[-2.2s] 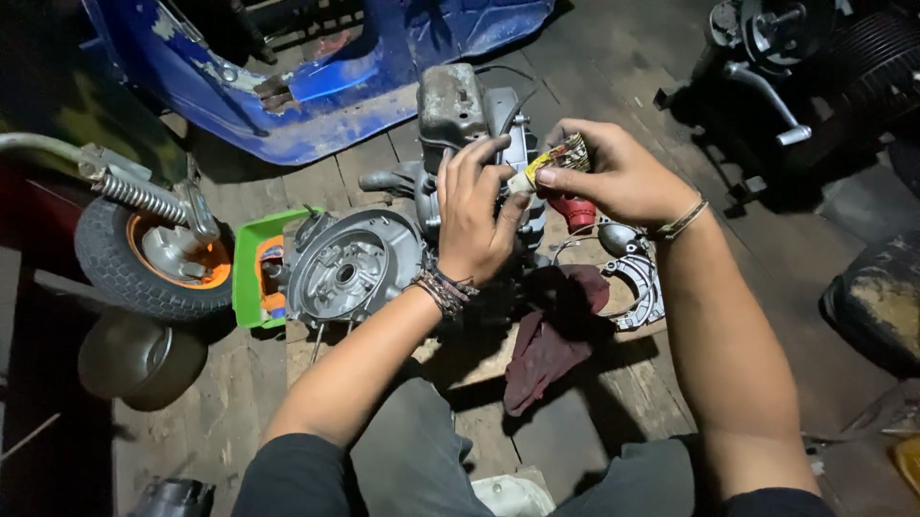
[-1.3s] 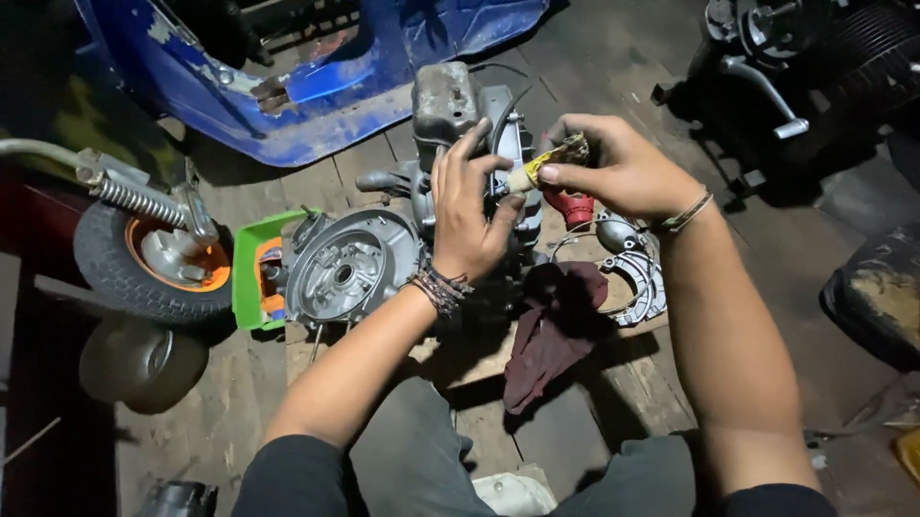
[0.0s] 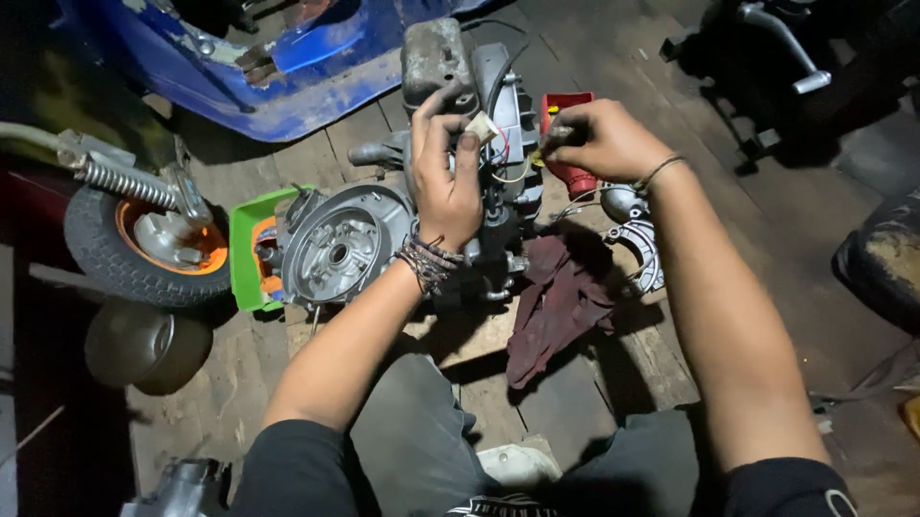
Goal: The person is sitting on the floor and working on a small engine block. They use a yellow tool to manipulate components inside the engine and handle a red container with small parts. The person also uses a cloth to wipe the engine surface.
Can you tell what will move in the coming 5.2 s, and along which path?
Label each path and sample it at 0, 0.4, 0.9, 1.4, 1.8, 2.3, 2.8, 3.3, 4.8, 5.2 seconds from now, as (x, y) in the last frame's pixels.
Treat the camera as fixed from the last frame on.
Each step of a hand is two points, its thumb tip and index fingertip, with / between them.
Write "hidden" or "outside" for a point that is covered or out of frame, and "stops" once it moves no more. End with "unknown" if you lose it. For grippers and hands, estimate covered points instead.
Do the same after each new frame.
crumpled yellow sealant tube: (558, 139) (557, 139) (566, 122) (571, 117) (547, 139) (545, 133) (559, 123) (569, 114) (563, 123) (560, 120)
white tube cap: (482, 128) (484, 129) (486, 133) (486, 132) (490, 137) (491, 137) (488, 135) (490, 136) (502, 154) (505, 153)
left hand: (472, 135)/(473, 130) (477, 136)/(475, 132) (479, 140)/(478, 134) (479, 139)/(479, 135) (483, 143)/(482, 139) (486, 143)/(481, 140) (484, 142)/(479, 140) (485, 143)/(480, 141) (500, 160)/(496, 153) (504, 162)/(497, 153)
right hand: (562, 156)/(550, 145) (560, 155)/(555, 141) (561, 141)/(558, 129) (568, 136)/(566, 129) (550, 159)/(547, 142) (549, 152)/(551, 141) (560, 144)/(558, 135) (566, 135)/(571, 130) (563, 137)/(550, 118) (560, 134)/(551, 121)

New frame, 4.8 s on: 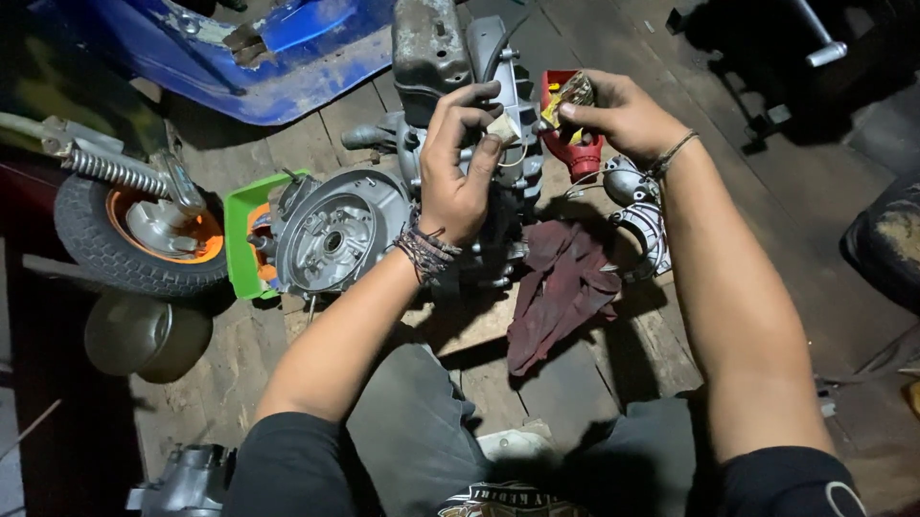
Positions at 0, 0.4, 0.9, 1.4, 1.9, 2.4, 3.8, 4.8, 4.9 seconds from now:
crumpled yellow sealant tube: (566, 98) (563, 95) (550, 92) (573, 65) (570, 71) (567, 83) (564, 120) (579, 97) (579, 95)
right hand: (567, 113)/(553, 92) (563, 109)/(554, 96) (551, 109)/(566, 101) (569, 77)/(564, 67) (568, 84)/(563, 78) (563, 98)/(574, 95) (566, 141)/(562, 130) (581, 115)/(579, 95) (583, 113)/(581, 93)

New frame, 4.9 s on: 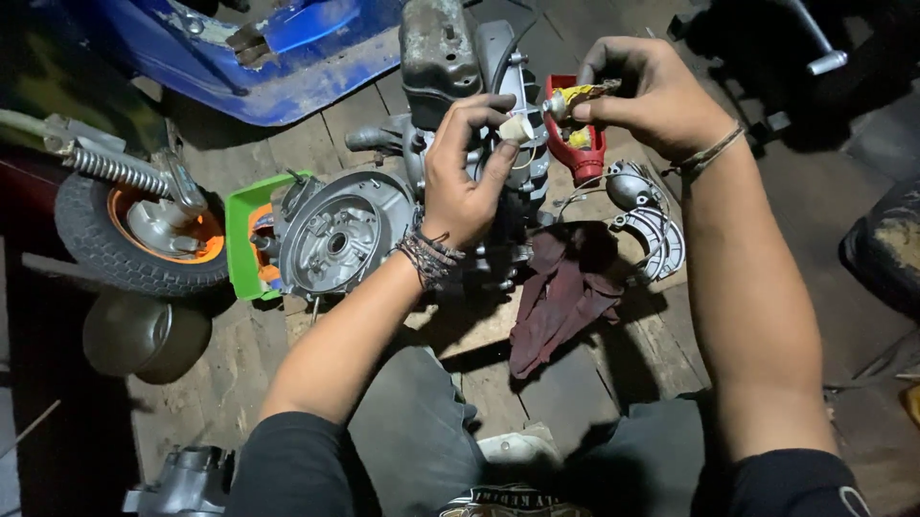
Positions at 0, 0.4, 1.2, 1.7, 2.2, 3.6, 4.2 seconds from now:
crumpled yellow sealant tube: (581, 96) (573, 111) (571, 114) (565, 119) (562, 122) (573, 117) (573, 117)
left hand: (513, 147)/(505, 123) (524, 154)/(511, 124) (522, 154)/(516, 124) (532, 150)/(522, 132) (526, 139)/(519, 126) (535, 168)/(539, 119) (511, 152)/(514, 118)
right hand: (584, 114)/(583, 94) (573, 134)/(568, 107) (570, 130)/(560, 114) (558, 139)/(562, 137) (552, 137)/(556, 139) (597, 123)/(589, 134) (584, 195)/(571, 155)

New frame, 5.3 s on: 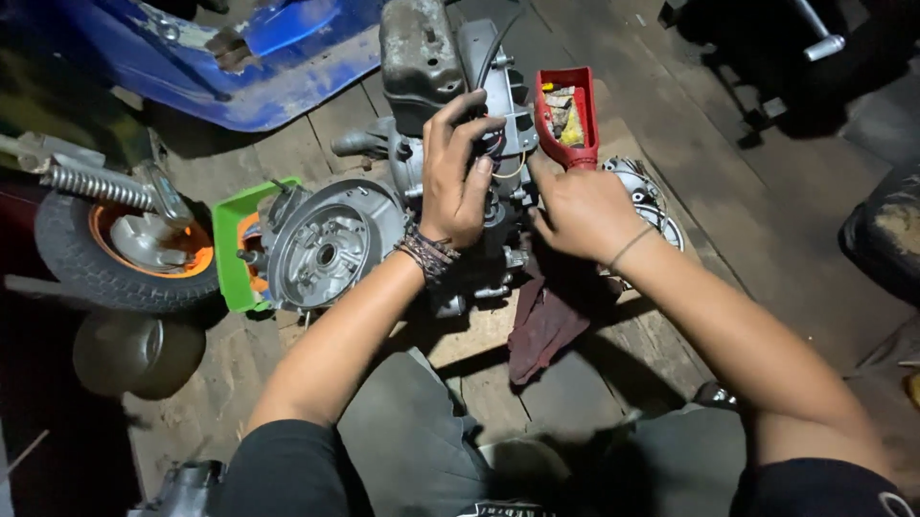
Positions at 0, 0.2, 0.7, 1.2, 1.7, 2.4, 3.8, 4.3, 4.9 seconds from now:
right hand: (539, 208)/(544, 149) (539, 232)/(536, 166) (540, 232)/(535, 161) (553, 206)/(535, 145) (531, 225)/(531, 159) (527, 231)/(529, 172) (537, 194)/(534, 139) (547, 197)/(536, 145) (549, 194)/(539, 151)

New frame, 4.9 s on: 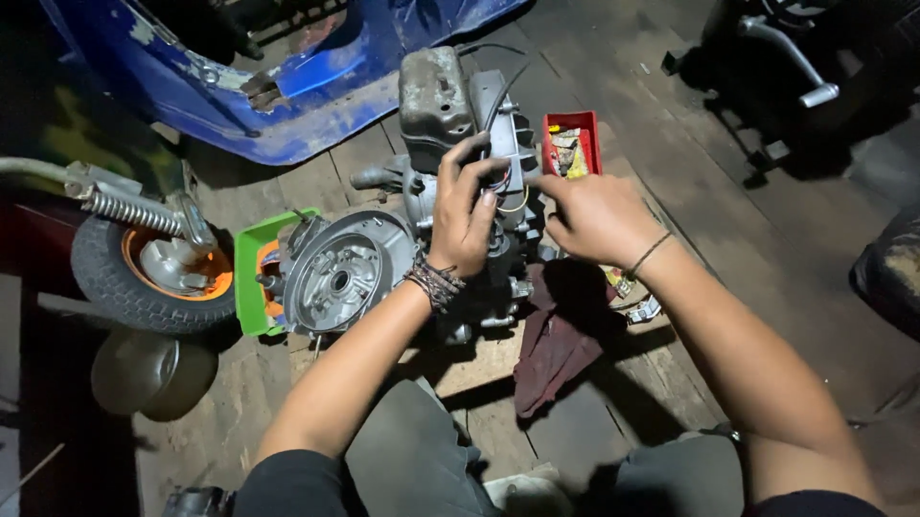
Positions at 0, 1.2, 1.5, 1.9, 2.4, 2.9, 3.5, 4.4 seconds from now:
right hand: (554, 224)/(545, 184) (568, 229)/(555, 190) (550, 257)/(533, 194) (555, 266)/(534, 203) (552, 254)/(538, 193) (550, 250)/(539, 189) (544, 254)/(526, 193) (549, 261)/(538, 199)

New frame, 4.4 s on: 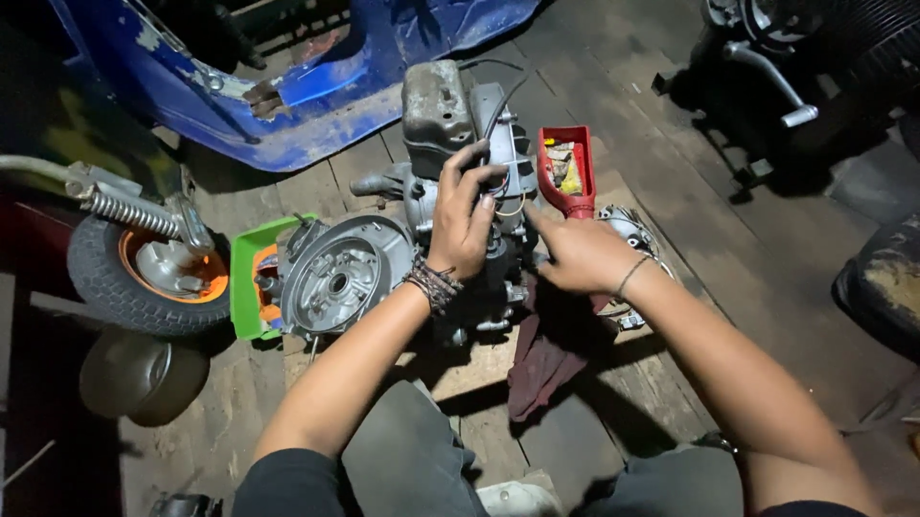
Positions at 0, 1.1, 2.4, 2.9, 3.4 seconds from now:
left hand: (489, 197)/(507, 169) (492, 200)/(507, 171) (505, 198)/(517, 166) (507, 209)/(517, 172) (521, 164)/(526, 134)
right hand: (543, 267)/(532, 207) (568, 185)/(541, 184) (556, 233)/(568, 196) (557, 229)/(544, 192) (543, 202)/(530, 184)

